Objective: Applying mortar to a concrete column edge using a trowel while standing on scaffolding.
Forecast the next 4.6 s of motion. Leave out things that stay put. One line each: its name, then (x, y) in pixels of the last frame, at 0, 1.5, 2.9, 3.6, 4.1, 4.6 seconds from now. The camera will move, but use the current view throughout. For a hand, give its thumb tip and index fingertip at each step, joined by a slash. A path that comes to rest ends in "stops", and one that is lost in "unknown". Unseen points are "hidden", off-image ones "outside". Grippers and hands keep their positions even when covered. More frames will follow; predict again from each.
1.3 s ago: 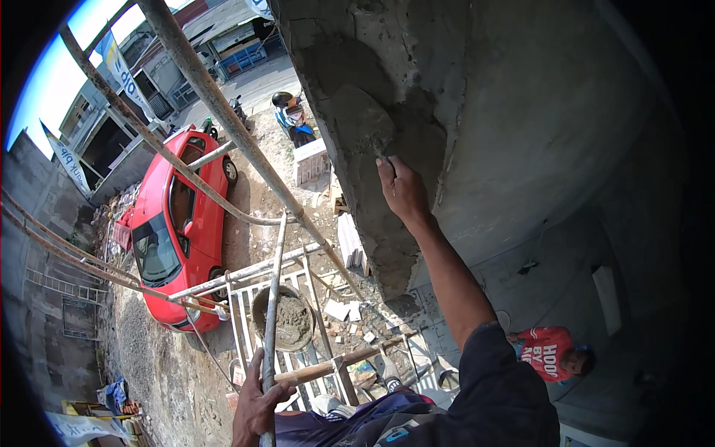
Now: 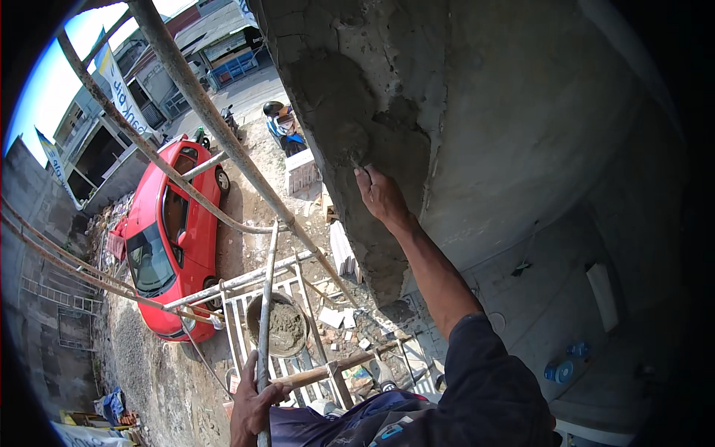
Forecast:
metal mortar trowel: (350, 143) outside (288, 340) (388, 242) (335, 112) (357, 83)
left hand: (278, 387)/(254, 358) (283, 387)/(256, 358) (302, 397)/(280, 366) (280, 387)/(257, 358) stops
right hand: (357, 173)/(364, 180) (411, 8)/(435, 11) (302, 345)/(311, 343) (372, 299)/(372, 281) (334, 187)/(350, 167) (375, 136)/(385, 140)

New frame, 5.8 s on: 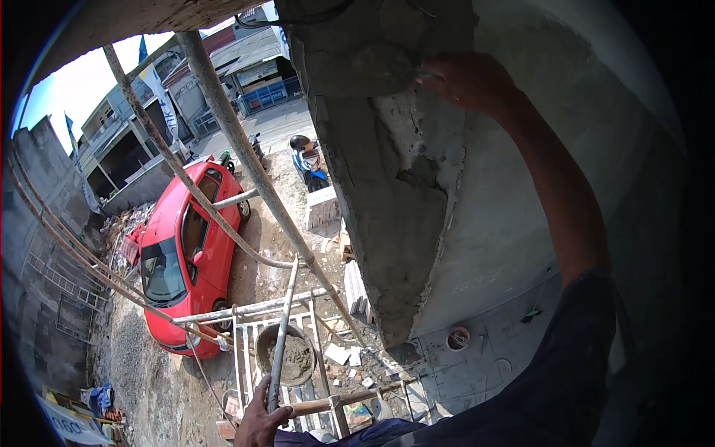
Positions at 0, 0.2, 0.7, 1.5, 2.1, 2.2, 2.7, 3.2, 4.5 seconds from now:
metal mortar trowel: (385, 70) (395, 44) (386, 285) (300, 368) (295, 373) (295, 373) (290, 375) (355, 336) (361, 98)
left hand: (289, 411)/(266, 382) (289, 412)/(266, 383) (299, 417)/(275, 385) (308, 417)/(296, 387) (303, 416)/(286, 384) (304, 416)/(287, 384) (301, 417)/(285, 389) (286, 412)/(291, 410) (284, 399)/(294, 410)
right hand: (427, 86)/(438, 78) (431, 65)/(441, 54) (410, 309)/(410, 311) (316, 376)/(319, 374) (306, 382)/(312, 380) (305, 382)/(312, 380) (302, 381)/(313, 385) (359, 362)/(355, 361) (359, 132)/(357, 148)

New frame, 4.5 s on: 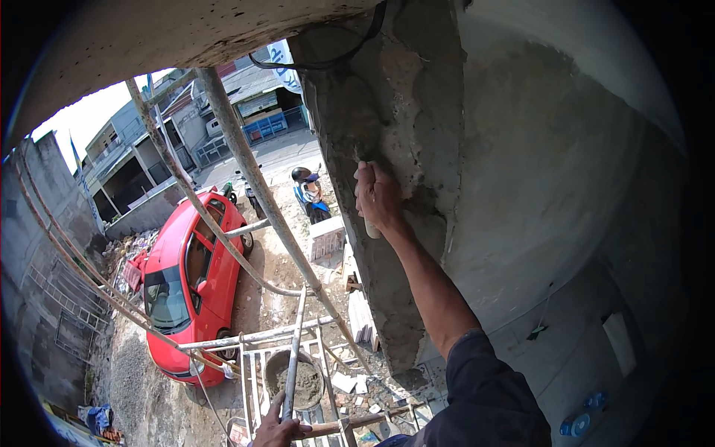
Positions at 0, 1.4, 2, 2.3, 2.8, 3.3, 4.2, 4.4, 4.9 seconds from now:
metal mortar trowel: (361, 134) (370, 120) (395, 223) (390, 158) (398, 147) (403, 148) (402, 143) (389, 145) (375, 97)
left hand: (294, 417)/(305, 428) (289, 418)/(301, 431) (291, 424)/(277, 399) stops
right hand: (360, 165)/(358, 180) (381, 149)/(389, 160) (407, 246)/(414, 250) (404, 191)/(411, 199) (414, 178)/(426, 186) (422, 178)/(434, 188) (424, 174)/(438, 181) (419, 176)/(433, 180) (395, 120)/(409, 129)

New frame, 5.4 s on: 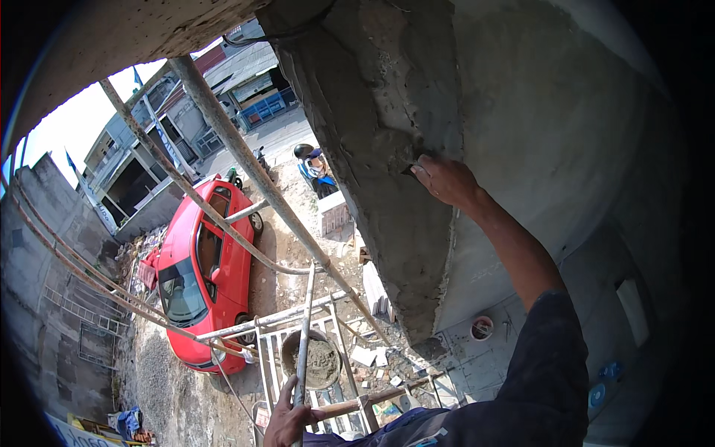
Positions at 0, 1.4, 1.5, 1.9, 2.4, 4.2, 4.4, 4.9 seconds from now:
metal mortar trowel: (391, 153) (358, 54) (354, 46) (345, 55) (363, 94) (315, 349) (313, 356) (316, 370)
left hand: (305, 412)/(291, 385) (310, 413)/(296, 386) (310, 414)/(296, 387) (309, 413)/(295, 387) (305, 410)/(293, 384) (325, 410)/(313, 384) (324, 410)/(307, 380) (323, 410)/(305, 379)
right hand: (416, 170)/(427, 171) (379, 79)/(399, 84) (378, 72)/(398, 75) (378, 79)/(397, 75) (403, 114)/(416, 107) (325, 345)/(329, 342) (328, 360)/(331, 358) (323, 372)/(335, 374)

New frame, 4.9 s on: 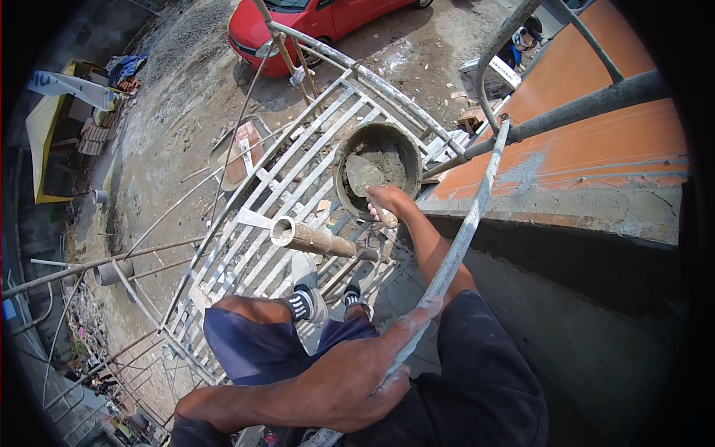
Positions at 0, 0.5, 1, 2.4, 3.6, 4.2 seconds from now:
metal mortar trowel: (365, 182) (378, 201) (365, 196) (594, 275) (598, 250) hidden
left hand: (402, 372)/(425, 295) (400, 376)/(425, 303) (398, 365)/(422, 294) (348, 277)/(359, 252) (328, 263)/(346, 202) (332, 282)/(358, 221)
right hand: (369, 194)/(375, 208) (385, 199)/(399, 208) (376, 214)/(379, 226) (560, 277)/(565, 285) (580, 246)/(577, 223) unknown

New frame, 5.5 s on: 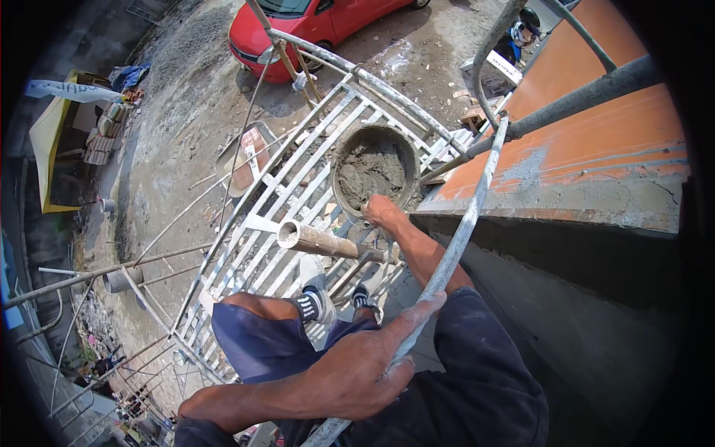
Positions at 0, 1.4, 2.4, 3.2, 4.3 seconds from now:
metal mortar trowel: (360, 197) (586, 414) hidden (640, 224) hidden
left hand: (403, 362)/(427, 295) (351, 274)/(367, 209) (421, 241)/(443, 194) (424, 244)/(444, 201) (420, 245)/(434, 205)
right hand: (367, 210)/(374, 214) (615, 369)/(610, 372) (678, 270)/(679, 240) (620, 244)/(607, 227) (662, 243)/(645, 227)

